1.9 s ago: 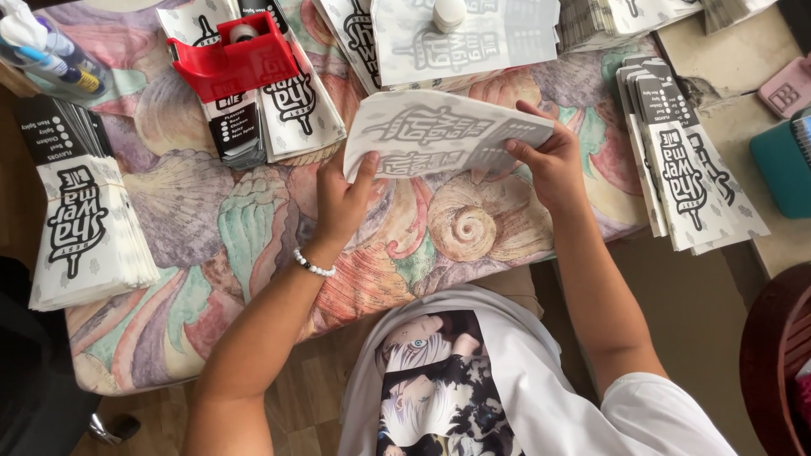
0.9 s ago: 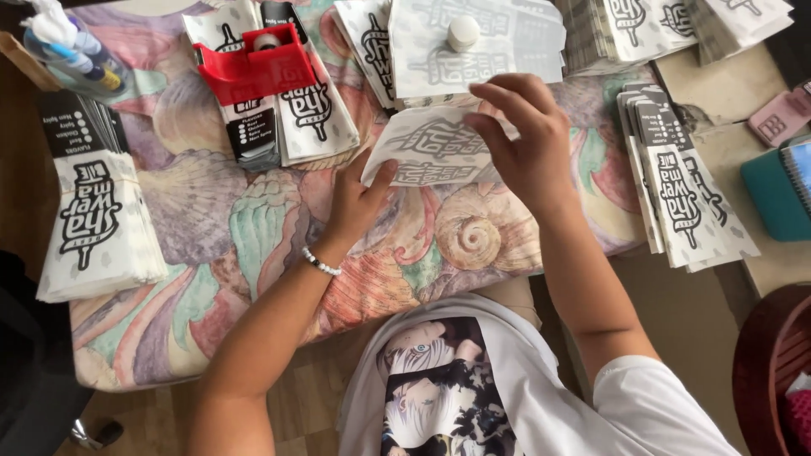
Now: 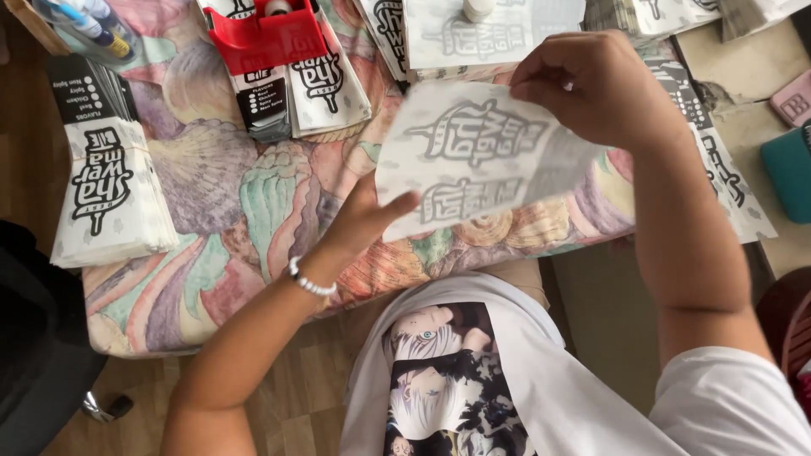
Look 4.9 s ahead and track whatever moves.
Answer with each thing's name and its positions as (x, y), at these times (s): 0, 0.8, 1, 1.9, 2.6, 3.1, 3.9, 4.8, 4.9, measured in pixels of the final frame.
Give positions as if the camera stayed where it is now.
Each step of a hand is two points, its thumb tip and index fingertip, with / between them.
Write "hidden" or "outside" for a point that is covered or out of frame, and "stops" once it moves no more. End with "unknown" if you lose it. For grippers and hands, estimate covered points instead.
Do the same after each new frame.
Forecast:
printed shawarma paper wrapper: (479, 158) (465, 215) (466, 216) (466, 216) (461, 212) (475, 218) stops
left hand: (412, 195)/(422, 159) (404, 151)/(412, 147) (403, 152)/(409, 146) (403, 146)/(408, 156) (384, 156)/(402, 146) (418, 178)/(428, 149) (418, 180)/(437, 148) (425, 173)/(454, 155) (426, 172)/(452, 155)
right hand: (518, 90)/(516, 90) (463, 152)/(468, 153) (467, 151)/(469, 151) (470, 160)/(451, 158) (467, 160)/(438, 155) (530, 155)/(523, 166) (526, 169)/(505, 160) (538, 168)/(519, 164) (554, 172)/(544, 169)

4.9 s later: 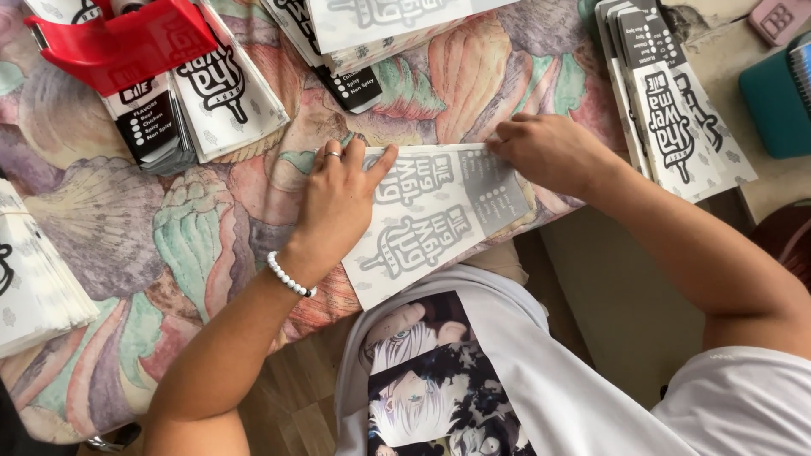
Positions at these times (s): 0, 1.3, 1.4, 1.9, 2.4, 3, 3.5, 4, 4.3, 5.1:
printed shawarma paper wrapper: (428, 215) (419, 221) (419, 218) (419, 220) (425, 219) (420, 209) (504, 110) (435, 107) (453, 146) (441, 129)
left hand: (363, 179)/(391, 153) (348, 181)/(366, 157) (340, 183)/(356, 156) (342, 178)/(365, 156) (366, 172)/(367, 154) (428, 169)/(427, 138) (425, 140)/(420, 134) (378, 147)/(380, 140) (331, 231)/(387, 174) (351, 149)/(357, 144)
right hand: (509, 153)/(498, 149) (396, 167)/(396, 165) (421, 167)/(420, 164) (420, 172)/(415, 165) (495, 157)/(499, 160) (502, 160)/(494, 145) (576, 133)/(636, 49) (483, 139)/(486, 125) (533, 129)/(557, 124) (428, 193)/(425, 194)

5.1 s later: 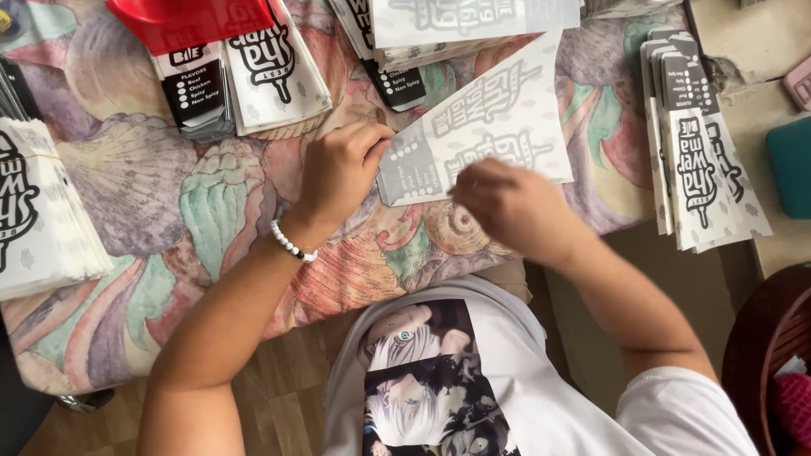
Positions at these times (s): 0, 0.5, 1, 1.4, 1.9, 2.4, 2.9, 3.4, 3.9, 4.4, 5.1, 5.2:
printed shawarma paper wrapper: (482, 137) (493, 148) (483, 164) stops
left hand: (388, 143)/(395, 139) (409, 195)/(417, 193) (404, 202)/(408, 205) (409, 206)/(411, 208) (410, 208)/(418, 206) (405, 203)/(416, 203) (405, 201)/(416, 202) (410, 205)/(416, 204) (402, 200)/(411, 200) stops
right hand: (460, 197)/(456, 198) (453, 219)/(445, 208) (457, 210)/(452, 207) (457, 199)/(453, 195) (470, 196)/(465, 193) (499, 194)/(492, 188) (520, 191)/(512, 186) (539, 187)/(532, 183) (543, 184)/(537, 181) (504, 172)/(490, 165) (479, 135)/(463, 142) (523, 111)/(511, 127)

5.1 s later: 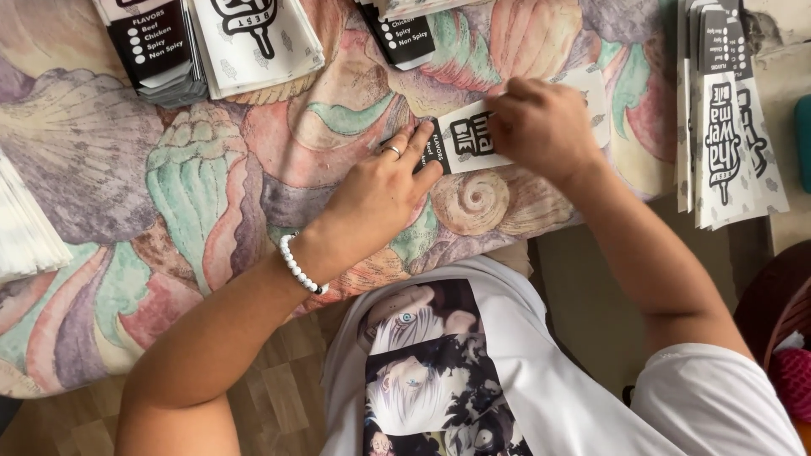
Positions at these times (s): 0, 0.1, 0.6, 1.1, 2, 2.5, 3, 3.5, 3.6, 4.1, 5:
printed shawarma paper wrapper: (497, 128) (501, 129) (500, 125) (498, 124) (508, 124) (494, 128) (495, 128) (493, 124) (494, 123) (525, 154) (594, 224)
left hand: (412, 176)/(422, 174) (409, 179)/(424, 173) (420, 195)/(458, 175) (409, 180)/(433, 164) (407, 183)/(439, 173) (387, 182)/(445, 175) (406, 179)/(432, 175) (449, 124)/(438, 100) (447, 126)/(434, 107) (504, 159)/(494, 167) (504, 175)/(455, 188)
right hand: (498, 103)/(479, 111) (548, 75)/(531, 94) (529, 161)/(513, 155) (586, 155)/(570, 153) (465, 150)/(444, 124) (587, 96)/(562, 93) (539, 185)/(531, 172) (569, 170)/(566, 175) (571, 171)/(565, 172) (531, 168)/(543, 152) (651, 209)/(647, 215)

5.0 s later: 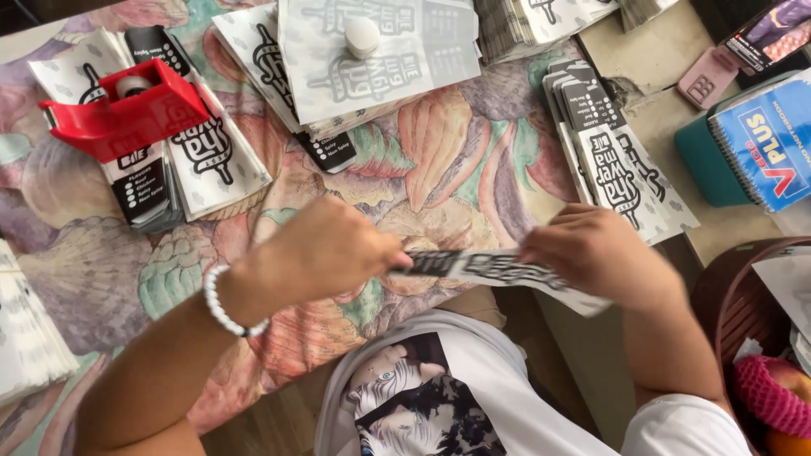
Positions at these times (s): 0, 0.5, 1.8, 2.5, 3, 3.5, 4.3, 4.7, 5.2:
printed shawarma paper wrapper: (501, 270) (615, 166) stops
printed shawarma paper wrapper: (378, 53) (378, 53) (380, 42) (386, 44) (385, 45) (376, 26) (387, 24) (405, 152) (369, 174)
small white bottle: (361, 37) (361, 37) (361, 37) (361, 37) (361, 37) (355, 49) (354, 65) (345, 51) (345, 51)
left hand: (396, 246)/(366, 261) (326, 129)/(322, 95) (325, 102)/(321, 102) (314, 93)/(300, 68) (326, 109)/(297, 64) (321, 96)/(304, 100) (290, 38)/(276, 46) (321, 185)/(317, 167) (298, 214)/(261, 158)
right hand: (528, 251)/(531, 256) (612, 96)/(636, 65) (335, 106)/(335, 101) (338, 105)/(344, 100) (336, 105)/(340, 102) (343, 59)/(336, 27) (334, 84)/(359, 36) (521, 125)/(481, 123) (465, 154)/(471, 131)

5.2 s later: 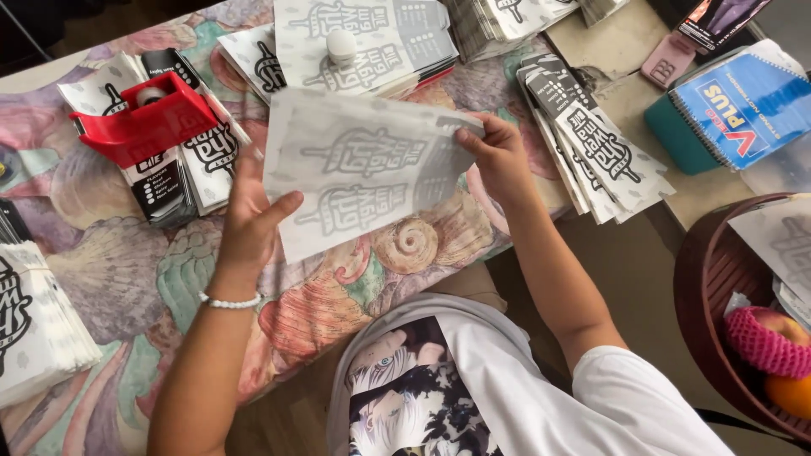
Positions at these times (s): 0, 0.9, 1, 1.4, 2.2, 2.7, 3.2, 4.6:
printed shawarma paper wrapper: (367, 167) (367, 173) (354, 169) (366, 175) (377, 162) (387, 169) (384, 175) (364, 169)
left hand: (305, 190)/(271, 142) (306, 197)/(313, 197) (300, 188)/(307, 187) (301, 184)/(306, 190) (321, 191)/(320, 183) (327, 199)/(325, 187) (327, 195)/(329, 191) (325, 202)/(333, 193)
right hand: (453, 135)/(457, 115) (438, 160)/(457, 100) (439, 156)/(454, 106) (441, 176)/(456, 127) (439, 171)/(469, 113) (441, 169)/(464, 123) (438, 177)/(447, 160) (406, 128)/(404, 132)

